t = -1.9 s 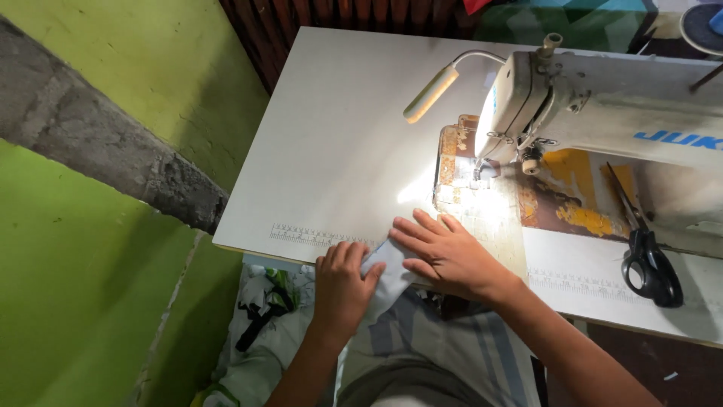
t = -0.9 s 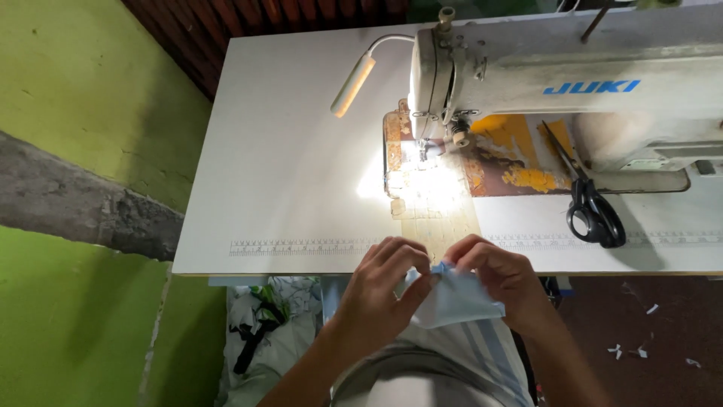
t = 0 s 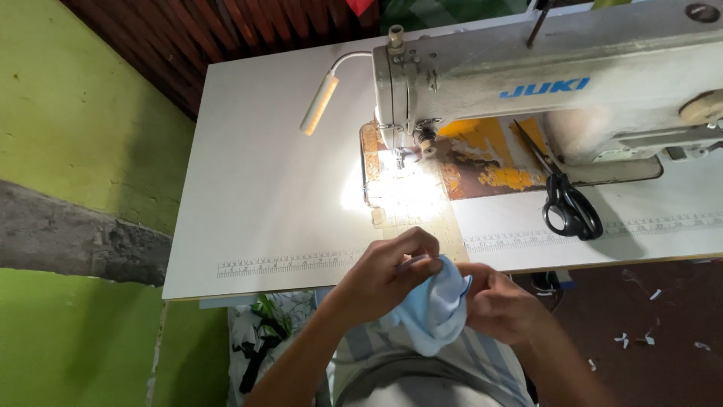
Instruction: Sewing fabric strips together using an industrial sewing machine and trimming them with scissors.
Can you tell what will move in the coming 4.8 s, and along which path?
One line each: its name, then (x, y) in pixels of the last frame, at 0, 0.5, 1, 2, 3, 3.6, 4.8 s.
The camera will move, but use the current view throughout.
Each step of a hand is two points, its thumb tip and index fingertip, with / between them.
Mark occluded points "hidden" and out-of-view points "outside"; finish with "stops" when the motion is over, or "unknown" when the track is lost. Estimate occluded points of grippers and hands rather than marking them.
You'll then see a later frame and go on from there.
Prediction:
blue fabric strip with pale reverse side: (435, 305) (435, 296) (442, 295) (473, 276) (446, 290) (444, 304) (239, 280)
left hand: (434, 261)/(434, 261) (439, 256)/(436, 257) (444, 253)/(441, 255) (488, 314)/(479, 321) (416, 259)/(418, 253) (413, 275)/(410, 273) (137, 74)/(123, 40)
right hand: (479, 301)/(428, 278) (452, 310)/(439, 294) (458, 304)/(444, 287) (466, 246)/(459, 239) (493, 258)/(472, 240) (466, 269)/(467, 266) (345, 185)/(327, 169)

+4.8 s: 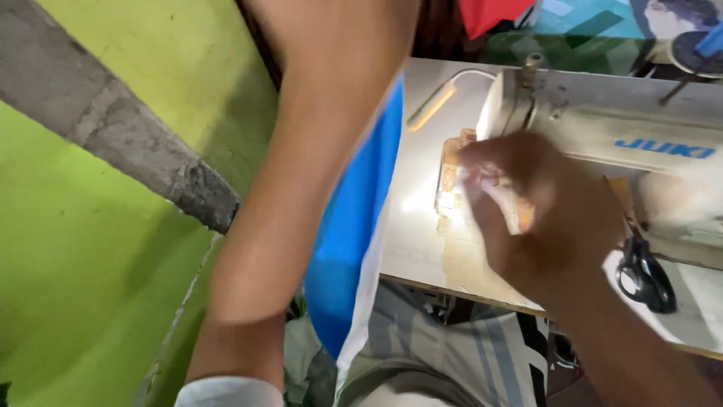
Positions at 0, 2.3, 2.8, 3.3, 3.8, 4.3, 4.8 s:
blue fabric strip with pale reverse side: (355, 226) (470, 322) (468, 323) (567, 312) (602, 338) (576, 342) (512, 309)
left hand: (347, 33)/(357, 4) (465, 285)/(463, 294) (474, 286)/(471, 293) (555, 359)/(516, 375) (586, 335)/(553, 339) (551, 299)/(555, 256) (488, 260)/(495, 255)

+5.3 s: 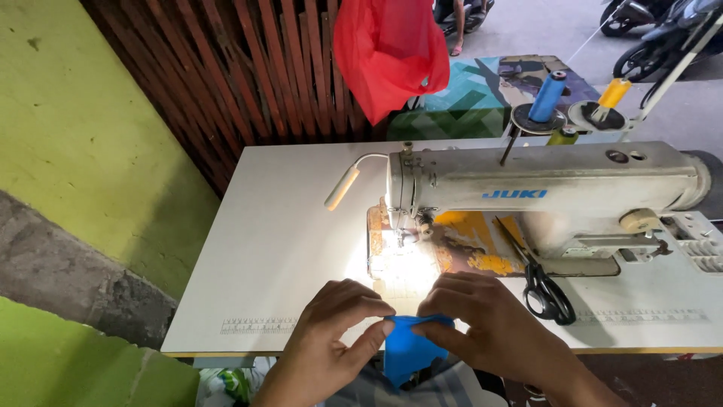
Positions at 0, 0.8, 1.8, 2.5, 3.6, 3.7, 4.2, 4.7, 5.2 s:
blue fabric strip with pale reverse side: (411, 348) (402, 362) (390, 347) (324, 278) (300, 295) (301, 294) (302, 292) (299, 277) (298, 277)
left hand: (391, 326)/(393, 319) (385, 363)/(386, 363) (389, 322)/(377, 329) (183, 238)/(186, 258) (397, 288)/(398, 287) (396, 285)/(395, 283) (400, 272)/(400, 274) (397, 258)/(393, 254) (398, 256)/(394, 254)
right hand: (411, 329)/(425, 324) (420, 369)/(420, 367) (404, 336)/(398, 303) (463, 315)/(457, 310) (397, 302)/(397, 310) (396, 301)/(397, 308) (407, 306)/(410, 317) (405, 283)/(414, 294) (402, 280)/(400, 268)

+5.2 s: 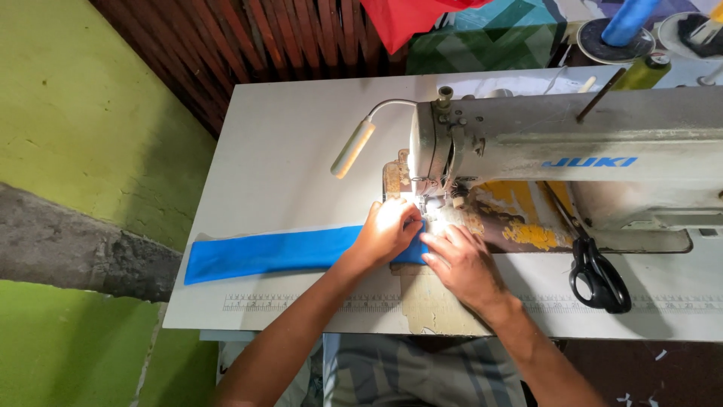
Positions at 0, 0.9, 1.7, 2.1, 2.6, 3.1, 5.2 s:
blue fabric strip with pale reverse side: (305, 250) (306, 242) (306, 231) (306, 230) (307, 229) (305, 228) (307, 195)
left hand: (420, 224)/(416, 221) (417, 246)/(418, 229) (417, 238)/(416, 221) (417, 241)/(420, 216) (416, 238)/(419, 214) (403, 259)/(419, 251) (399, 222)/(414, 209)
right hand: (425, 256)/(423, 241) (427, 251)/(424, 230) (426, 242)/(427, 225) (426, 243)/(427, 226) (426, 240)/(430, 224) (424, 259)/(421, 247) unknown

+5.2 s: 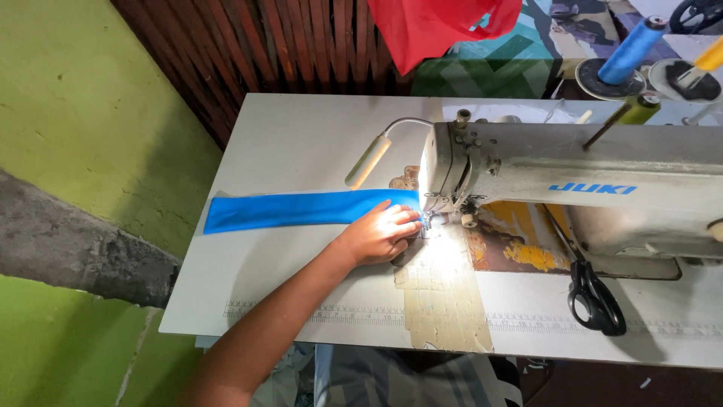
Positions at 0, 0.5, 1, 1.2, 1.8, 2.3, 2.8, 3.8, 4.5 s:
blue fabric strip with pale reverse side: (315, 208) (316, 208) (313, 210) (315, 215) (412, 315) (415, 316) stops
black-handled scissors: (582, 272) (582, 272) (582, 272) (582, 272) (582, 272) (582, 272) (568, 293) (430, 332) (584, 281)
left hand: (404, 240)/(420, 227) (402, 239)/(420, 227) (391, 234)/(407, 217) (318, 233)/(318, 210) (388, 273)/(386, 282) (397, 228)/(395, 227) (374, 231)/(380, 238) (329, 219)/(328, 230) (413, 375)/(403, 346)

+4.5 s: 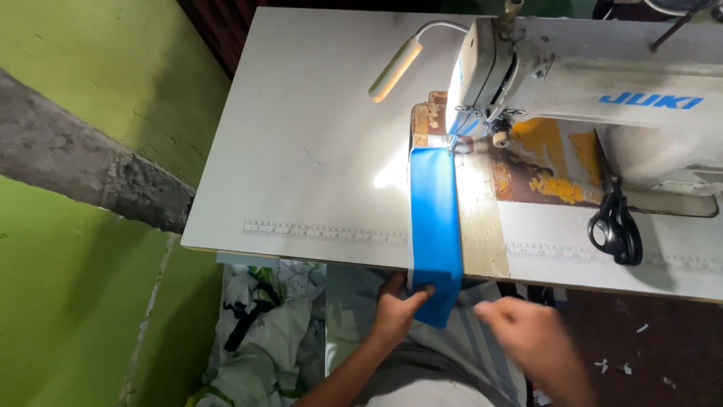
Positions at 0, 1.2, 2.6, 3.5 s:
blue fabric strip with pale reverse side: (436, 235) (431, 259) (431, 228) (428, 201)
left hand: (430, 287)/(420, 263) (427, 181)/(436, 165) (446, 211)/(446, 170) (442, 181)/(442, 144)
right hand: (478, 308)/(484, 331) (429, 300)/(423, 302) (444, 261)/(444, 238) (443, 229)/(443, 206)

